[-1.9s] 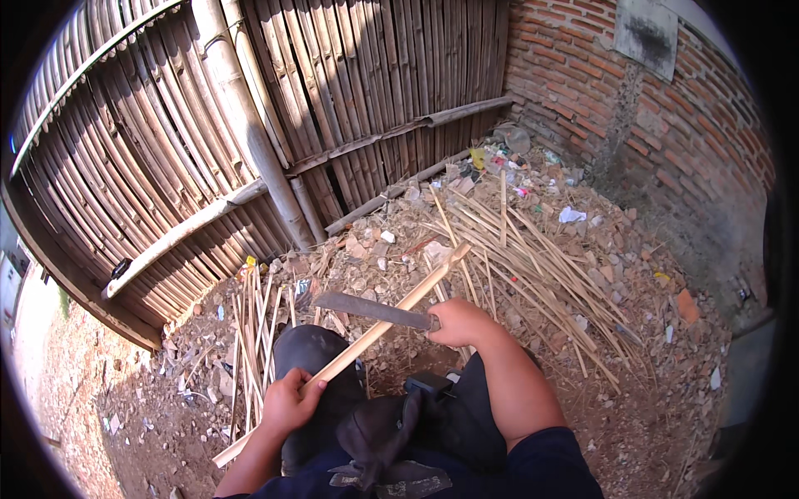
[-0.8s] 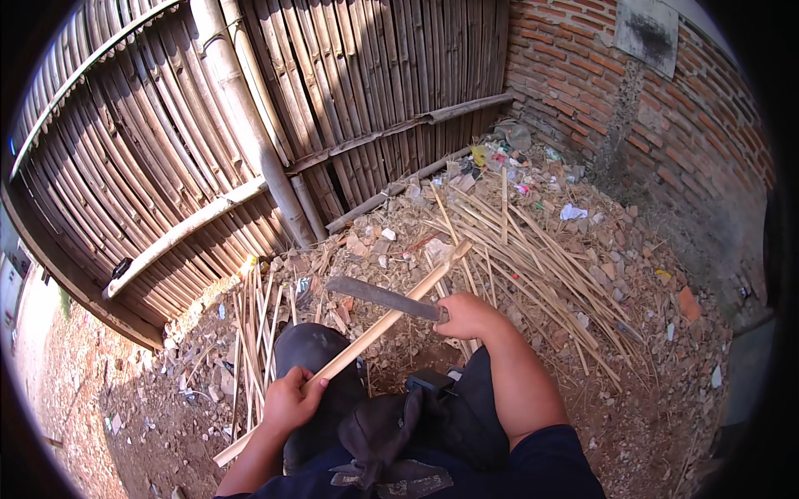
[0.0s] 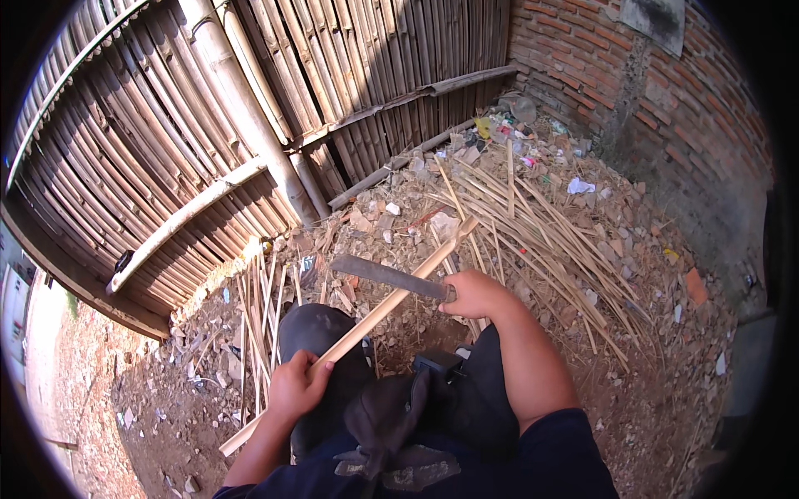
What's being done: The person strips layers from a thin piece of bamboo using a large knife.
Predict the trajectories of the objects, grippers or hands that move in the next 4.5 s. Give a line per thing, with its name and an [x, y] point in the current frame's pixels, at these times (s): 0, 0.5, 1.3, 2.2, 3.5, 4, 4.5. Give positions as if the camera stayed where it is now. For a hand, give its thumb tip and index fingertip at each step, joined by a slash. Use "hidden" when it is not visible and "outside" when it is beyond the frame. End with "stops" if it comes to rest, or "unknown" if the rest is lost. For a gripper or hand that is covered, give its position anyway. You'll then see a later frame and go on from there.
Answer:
large knife: [402, 279] [401, 280] [401, 281] [404, 274] [397, 263] [392, 274] [378, 295]
right hand: [442, 312]/[448, 297] [443, 312]/[447, 296] [441, 312]/[445, 295] [448, 307]/[448, 292] [451, 297]/[453, 282] [448, 299]/[449, 286] [440, 308]/[437, 295]

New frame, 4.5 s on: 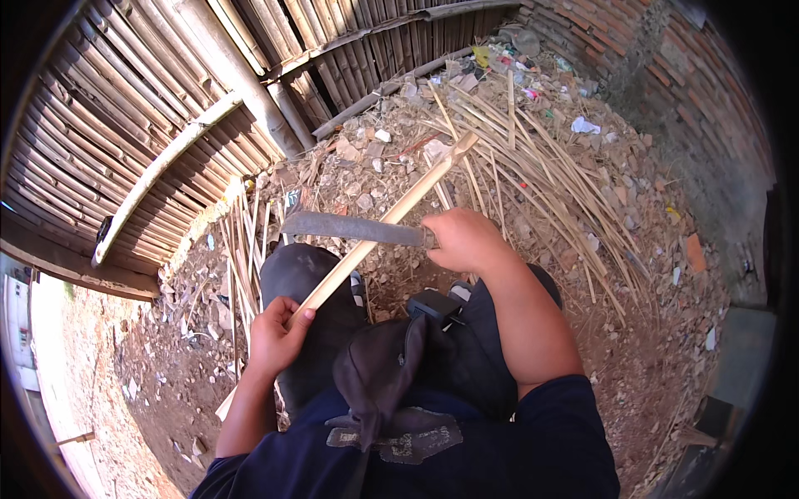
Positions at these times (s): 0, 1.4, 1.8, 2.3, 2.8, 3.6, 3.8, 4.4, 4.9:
large knife: [368, 230] [420, 159] [416, 164] [447, 145] [431, 147] [445, 145] [399, 192] [459, 138] [456, 139]
right hand: [438, 245]/[435, 230] [458, 221]/[461, 205] [455, 227]/[458, 208] [467, 212]/[471, 196] [466, 213]/[470, 199] [467, 212]/[474, 195] [454, 230]/[458, 209] [472, 204]/[482, 188] [473, 206]/[478, 190]

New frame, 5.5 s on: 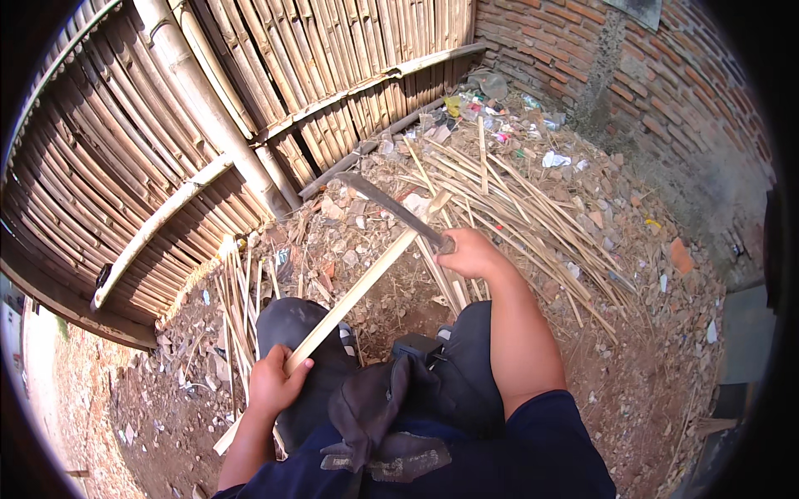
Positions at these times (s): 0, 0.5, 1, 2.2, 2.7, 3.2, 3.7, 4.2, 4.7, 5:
large knife: [403, 215] [399, 221] [398, 228] [365, 278] [362, 277] [363, 279] [362, 277] [363, 277] [369, 269] [370, 265]
right hand: [436, 265]/[442, 244] [433, 268]/[439, 246] [432, 274]/[435, 255] [419, 297]/[419, 279] [414, 296]/[418, 279] [415, 300]/[415, 279] [412, 297]/[415, 279] [415, 301]/[415, 280] [417, 295]/[417, 274] [414, 296]/[419, 281]

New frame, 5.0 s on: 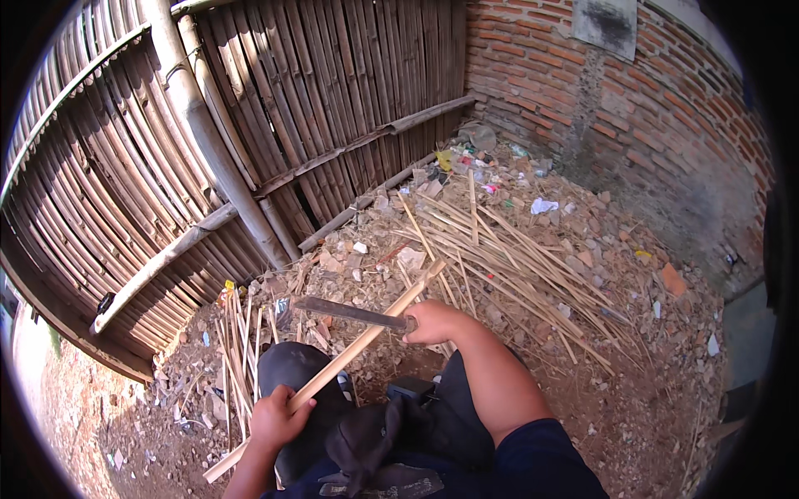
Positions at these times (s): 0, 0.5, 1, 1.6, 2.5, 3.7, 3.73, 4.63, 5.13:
large knife: [363, 314] [363, 316] [364, 317] [363, 318] [360, 317] [378, 290] [385, 282] [383, 293] [388, 297]
thin bamboo strip: [333, 367] [333, 366] [334, 366] [332, 369] [333, 368] [335, 365] [335, 364] [303, 361] [287, 395]
left hand: [312, 405]/[289, 401] [312, 404]/[289, 401] [312, 405]/[289, 402] [312, 404]/[290, 401] [313, 404]/[290, 401] [311, 405]/[289, 402] [311, 404]/[290, 402] [259, 418]/[252, 412] [251, 442]/[232, 443]
right hand: [404, 342]/[409, 329] [407, 345]/[405, 325] [407, 345]/[408, 330] [406, 345]/[407, 327] [403, 343]/[407, 326] [415, 326]/[424, 312] [416, 323]/[427, 310] [428, 324]/[431, 307] [441, 326]/[439, 307]

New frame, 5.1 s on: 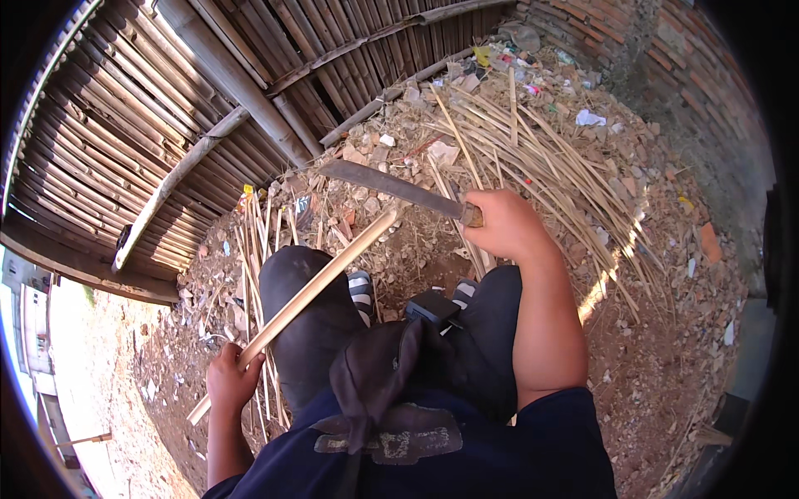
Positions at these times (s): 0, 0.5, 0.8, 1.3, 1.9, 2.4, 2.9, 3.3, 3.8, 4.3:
large knife: [409, 192] [417, 188] [418, 194] [393, 224] [424, 173] [430, 170] [427, 168] [408, 189] [414, 177] [401, 203]
thin bamboo strip: [297, 303] [323, 264] [343, 266] [343, 275] [337, 277] [339, 269] [334, 269] [343, 268] [335, 260] [319, 259]
left hand: [258, 357]/[240, 360] [272, 349]/[262, 344] [280, 331]/[268, 339] [289, 327]/[273, 333] [282, 326]/[269, 331] [284, 318]/[270, 325] [282, 317]/[270, 323] [296, 327]/[274, 332] [295, 318]/[275, 329] [274, 331]/[265, 335]
right hand: [469, 231]/[469, 208] [477, 234]/[477, 213] [475, 236]/[476, 217] [448, 251]/[453, 237] [460, 222]/[463, 206] [470, 217]/[470, 200] [466, 215]/[471, 192] [455, 233]/[455, 216] [451, 220]/[456, 199] [450, 238]/[452, 221]

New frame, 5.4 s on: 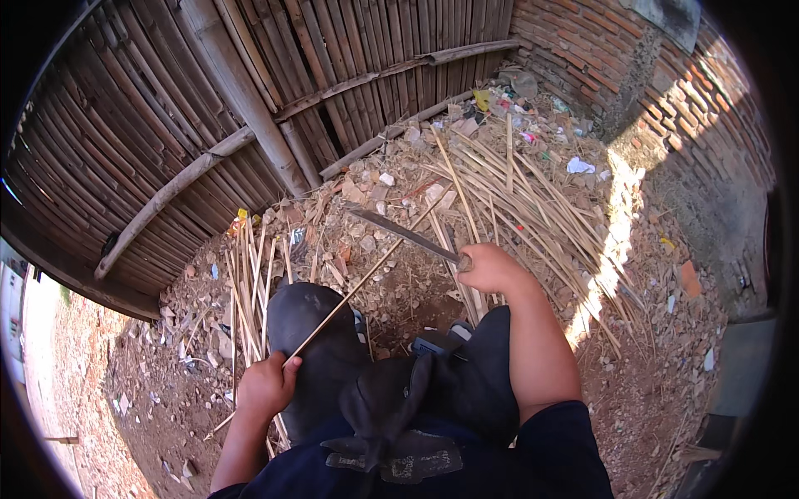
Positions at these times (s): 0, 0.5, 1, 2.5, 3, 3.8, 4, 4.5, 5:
large knife: [416, 238] [403, 256] [398, 262] [385, 278] [383, 275] [405, 238] [407, 233] [365, 283] [378, 265]
right hand: [457, 275]/[459, 257] [443, 289]/[447, 269] [439, 299]/[441, 275] [435, 309]/[437, 289] [433, 308]/[433, 289] [439, 285]/[446, 264] [444, 279]/[453, 259] [426, 310]/[432, 291] [430, 293]/[438, 278]

